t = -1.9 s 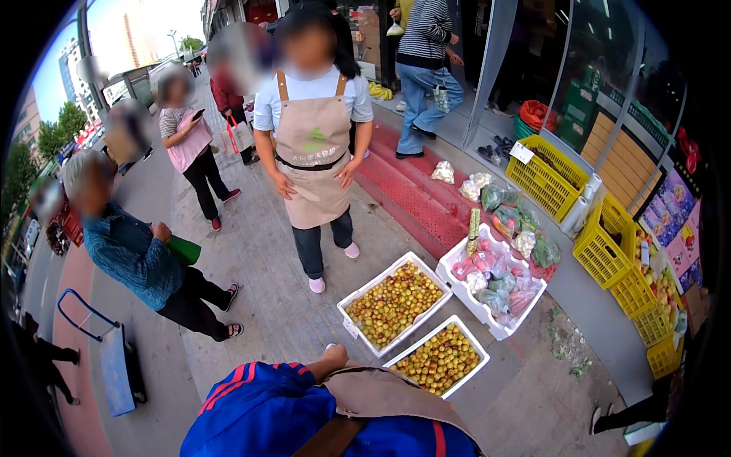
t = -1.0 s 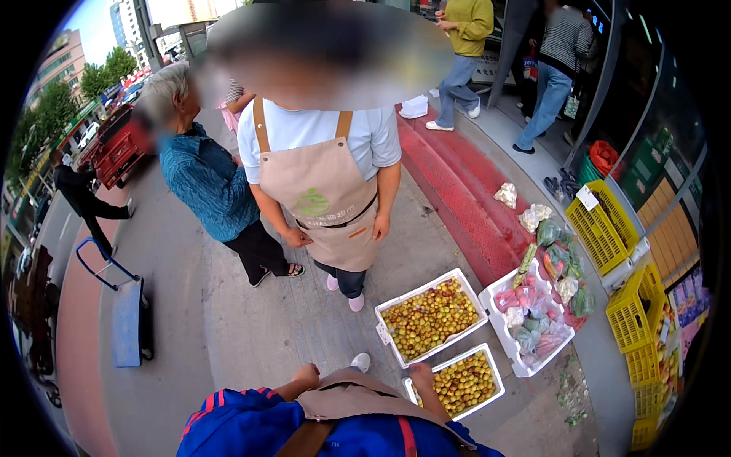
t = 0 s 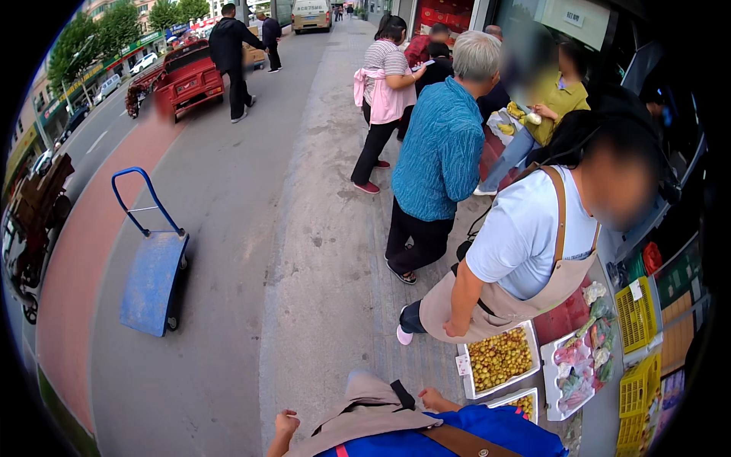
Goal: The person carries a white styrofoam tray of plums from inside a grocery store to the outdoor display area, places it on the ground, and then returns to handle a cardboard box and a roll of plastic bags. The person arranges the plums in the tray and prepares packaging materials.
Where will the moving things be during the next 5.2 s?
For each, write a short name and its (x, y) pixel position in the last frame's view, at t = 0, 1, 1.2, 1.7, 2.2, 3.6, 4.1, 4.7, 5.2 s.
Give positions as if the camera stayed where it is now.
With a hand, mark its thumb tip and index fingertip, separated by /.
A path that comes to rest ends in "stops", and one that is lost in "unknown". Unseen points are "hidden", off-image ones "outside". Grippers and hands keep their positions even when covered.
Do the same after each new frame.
brown cardboard banana box: hidden hidden hidden (440, 77) (440, 77) (440, 77) (443, 75) (439, 77) (414, 60)
left hand: (300, 420)/(296, 414) (228, 195)/(228, 197) (257, 126)/(260, 126) (258, 127)/(258, 129) (292, 80)/(294, 80) (391, 55)/(393, 56) (428, 78)/(431, 79) (432, 81)/(433, 81) (420, 61)/(420, 60)
right hand: (422, 398)/(418, 397) (316, 178)/(315, 179) (329, 192)/(328, 193) (319, 91)/(318, 93) (335, 115)/(334, 116) (385, 73)/(385, 74) (379, 58)/(376, 57) (379, 52)/(377, 51) (364, 54)/(363, 55)

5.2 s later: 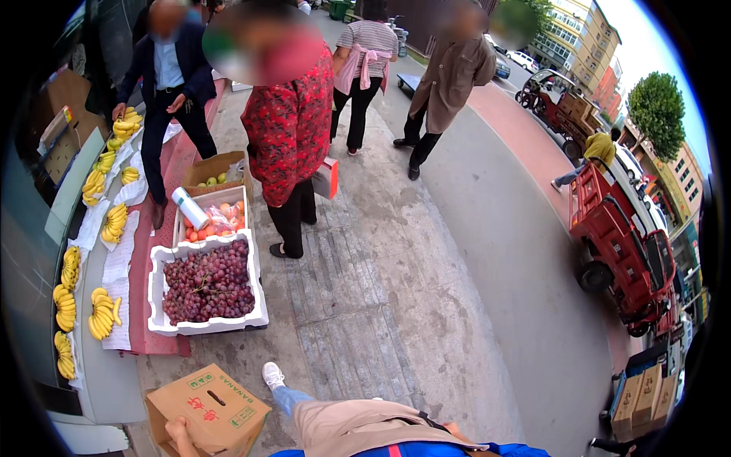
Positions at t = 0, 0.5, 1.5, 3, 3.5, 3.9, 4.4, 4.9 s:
brown cardboard banana box: (208, 414) (364, 351) (446, 103) (320, 42) (305, 32) (296, 30) (298, 23) (300, 17)
left hand: (183, 418)/(183, 415) (333, 354)/(330, 350) (440, 91)/(438, 91) (311, 34)/(311, 38) (303, 22)/(298, 25) (292, 27)/(289, 30) (301, 26)/(299, 26) (307, 21)/(305, 20)
right hand: (438, 426)/(440, 428) (495, 308)/(492, 306) (464, 120)/(458, 124) (328, 50)/(325, 52) (311, 40)/(308, 41) (306, 34)/(305, 35) (309, 18)/(309, 19) (306, 10)/(304, 14)

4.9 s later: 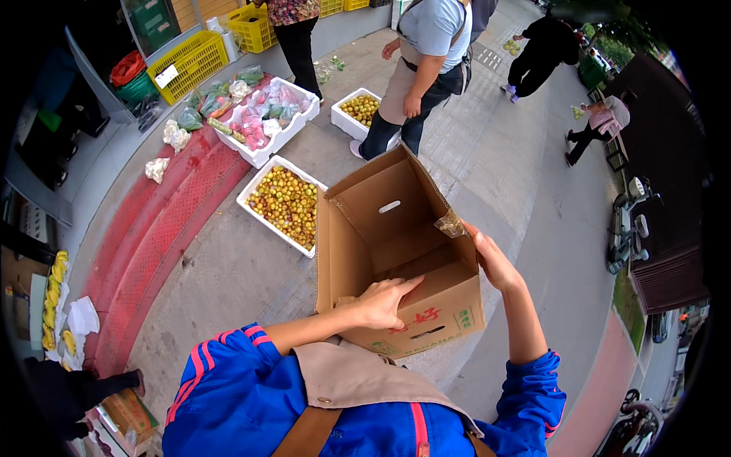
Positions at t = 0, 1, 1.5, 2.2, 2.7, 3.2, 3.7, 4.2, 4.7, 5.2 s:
brown cardboard banana box: (397, 256) (384, 157) (350, 150) (348, 156) (348, 161) stops
left hand: (401, 324)/(418, 274) (366, 176)/(361, 173) (337, 163)/(328, 159) (348, 169)/(331, 165) (346, 171)/(336, 167) (350, 173)/(334, 180) (358, 190)/(344, 196) (398, 240)/(392, 246) (363, 249)/(358, 253) (308, 247)/(304, 250)
right hand: (472, 237)/(455, 224) (423, 120)/(416, 111) (390, 136)/(387, 132) (323, 146)/(315, 137) (364, 132)/(365, 133) (377, 167)/(373, 160) (403, 168)/(399, 164) (440, 156)/(436, 155) (402, 167)/(399, 166) (354, 199)/(354, 198)

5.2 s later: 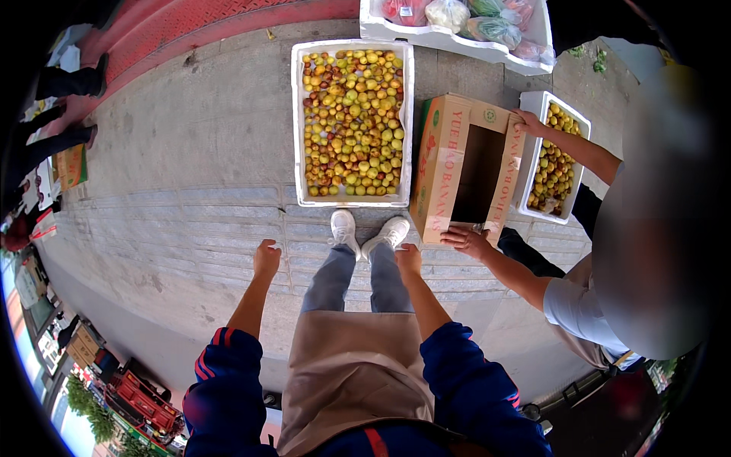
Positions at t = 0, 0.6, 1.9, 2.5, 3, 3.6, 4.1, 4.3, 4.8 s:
white styrofoam tray of plums: (353, 123) (353, 113) (362, 99) (377, 115) stops
left hand: (277, 250)/(273, 242) (293, 65)/(296, 51) (322, 1)/outside (355, 11)/(360, 8) (356, 12)/(361, 8) (357, 14)/(363, 7) (359, 12)/(363, 4) (363, 16)/(365, 10) (320, 41)/(340, 18)
right hand: (397, 252)/(400, 247) (351, 204)/(353, 211) (353, 204)/(355, 208) (356, 221)/(357, 225) (358, 221)/(357, 226) (360, 222)/(360, 228) (363, 222)/(363, 229) (363, 221)/(362, 229) (362, 219)/(374, 233)

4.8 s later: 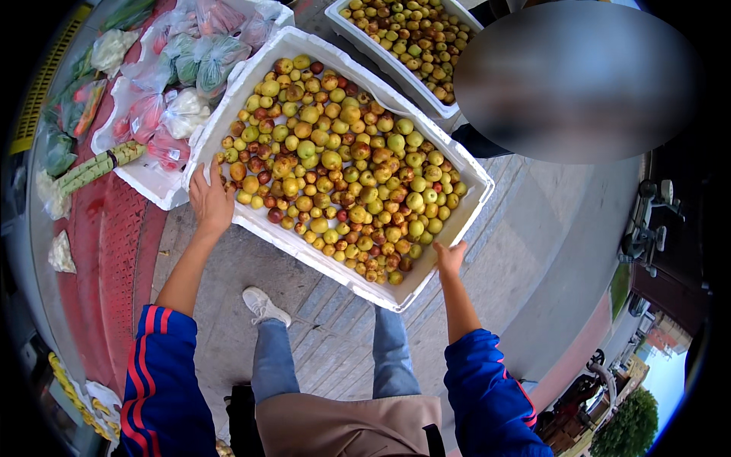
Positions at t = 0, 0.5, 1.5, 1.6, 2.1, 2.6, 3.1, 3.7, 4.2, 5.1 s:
left hand: (228, 190)/(213, 157) (272, 232)/(238, 216) (250, 185)/(237, 168) (247, 176)/(231, 161) (243, 162)/(227, 146) (249, 144)/(229, 131) (261, 147)/(255, 133) (255, 144)/(245, 123) (255, 136)/(246, 116) (250, 111)/(238, 85)
right hand: (436, 242)/(454, 238) (447, 239)/(473, 231) (476, 225)/(472, 211) (475, 222)/(471, 210) (468, 217)/(477, 208) (463, 201)/(475, 192) (397, 213)/(413, 202) (378, 210)/(392, 203) (416, 210)/(428, 203) (471, 203)/(489, 202)

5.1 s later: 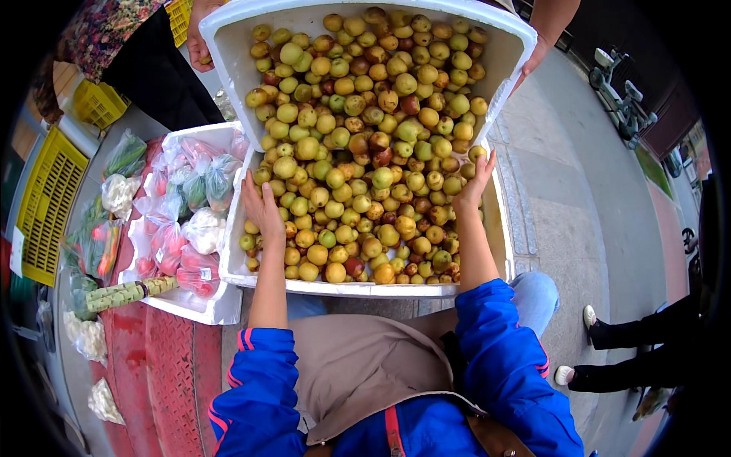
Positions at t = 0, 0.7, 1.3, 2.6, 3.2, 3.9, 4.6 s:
left hand: (266, 184)/(247, 171) (332, 197)/(317, 175) (306, 205)/(293, 192) (261, 196)/(252, 182) (257, 196)/(250, 188) (258, 183)/(248, 171) (259, 188)/(248, 171)
right hand: (482, 156)/(494, 153) (465, 170)/(487, 167) (475, 182)/(492, 175) (475, 190)/(482, 183) (456, 146)/(458, 138) (569, 240)/(564, 231) (550, 260)/(548, 249)

